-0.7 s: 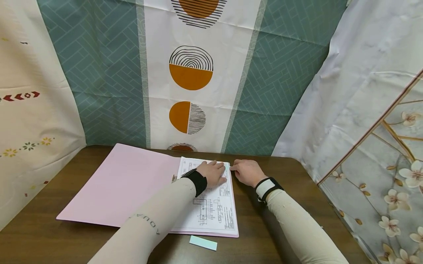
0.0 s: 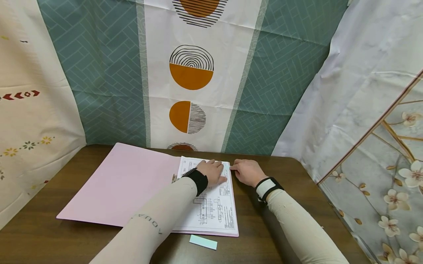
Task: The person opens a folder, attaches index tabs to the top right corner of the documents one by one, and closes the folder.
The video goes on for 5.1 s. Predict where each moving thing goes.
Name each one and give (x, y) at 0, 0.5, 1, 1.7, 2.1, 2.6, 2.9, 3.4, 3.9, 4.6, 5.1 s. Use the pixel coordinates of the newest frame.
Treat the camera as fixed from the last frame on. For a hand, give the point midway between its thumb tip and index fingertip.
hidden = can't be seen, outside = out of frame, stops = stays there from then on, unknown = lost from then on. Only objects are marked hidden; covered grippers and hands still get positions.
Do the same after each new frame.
white technical drawing sheet: (205, 195) (205, 195) (205, 195) (205, 195) (205, 195) (205, 192) (205, 192) (204, 191) (205, 189) (205, 187) (202, 184)
mint index tab: (229, 167) (232, 166) (232, 166) (232, 166) (232, 166) (232, 166) (232, 166) (232, 166) (233, 167) (233, 166) (218, 153)
left hand: (223, 173) (217, 183) (207, 208) (205, 225) (204, 227) (203, 224) (207, 224) (207, 221) (205, 215) (204, 207) (190, 200)
right hand: (231, 170) (231, 174) (231, 187) (232, 204) stops

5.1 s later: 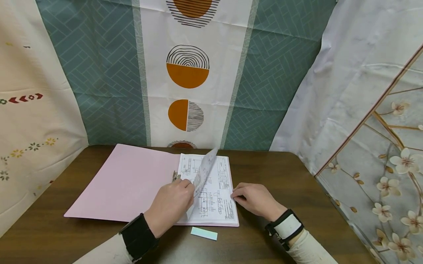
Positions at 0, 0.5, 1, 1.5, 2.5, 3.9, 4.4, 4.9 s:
white technical drawing sheet: (201, 178) (183, 171) (169, 173) (161, 175) (148, 182) (151, 182) stops
mint index tab: (216, 149) (172, 134) (156, 151) (139, 154) (137, 151) (141, 152) stops
left hand: (190, 194) (168, 194) (166, 195) (168, 195) (176, 196) (190, 197) (201, 218) (202, 234)

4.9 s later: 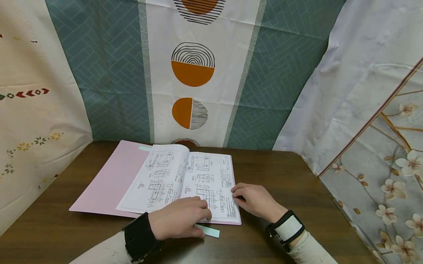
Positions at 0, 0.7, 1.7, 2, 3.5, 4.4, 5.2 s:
mint index tab pad: (208, 231) (208, 231) (210, 229) (213, 223) (210, 192) (208, 194) (208, 195)
left hand: (205, 232) (202, 234) (202, 231) (205, 227) (201, 195) stops
right hand: (232, 201) (232, 201) (232, 200) (232, 200) (211, 196) stops

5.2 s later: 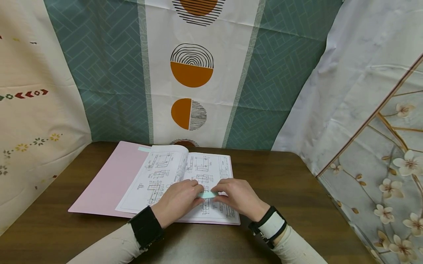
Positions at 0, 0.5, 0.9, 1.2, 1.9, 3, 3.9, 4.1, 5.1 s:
mint index tab pad: (207, 195) (207, 194) (206, 194) (208, 195) (210, 197) (209, 201) (206, 201) (207, 206) (209, 230)
mint index tab: hidden hidden hidden (209, 193) (209, 193) (210, 192) (215, 182) stops
left hand: (201, 199) (200, 198) (200, 198) (201, 198) (202, 199) (202, 202) (199, 203) (201, 208) (200, 231)
right hand: (211, 199) (210, 195) (211, 194) (212, 193) (212, 195) (213, 192) (219, 183) stops

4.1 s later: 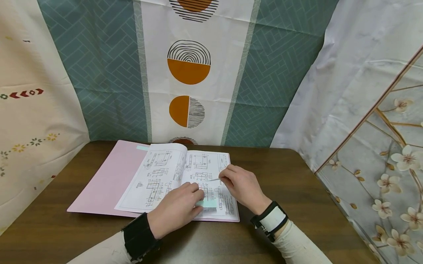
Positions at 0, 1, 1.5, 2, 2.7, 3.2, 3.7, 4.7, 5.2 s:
mint index tab pad: (206, 204) (208, 227) stops
mint index tab: (213, 180) (214, 180) (214, 181) (216, 179) (224, 166) (225, 156) stops
left hand: (200, 206) (199, 228) (198, 230) (200, 213) (192, 201) stops
right hand: (219, 181) (219, 182) (219, 183) (221, 181) (228, 167) (229, 157) (228, 153) (229, 156) (229, 158)

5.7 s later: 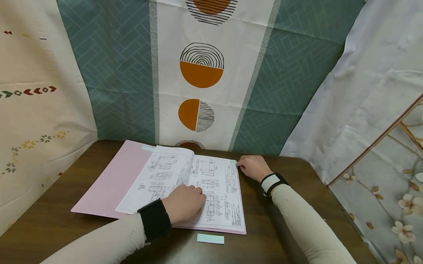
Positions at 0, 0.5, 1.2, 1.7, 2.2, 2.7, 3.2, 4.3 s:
left hand: (199, 205) (223, 179) (231, 173) (231, 169) (232, 171) (232, 171) (231, 170) (214, 213)
right hand: (237, 166) (237, 167) (237, 166) (237, 167) (237, 166) (237, 166) (237, 167) (233, 187)

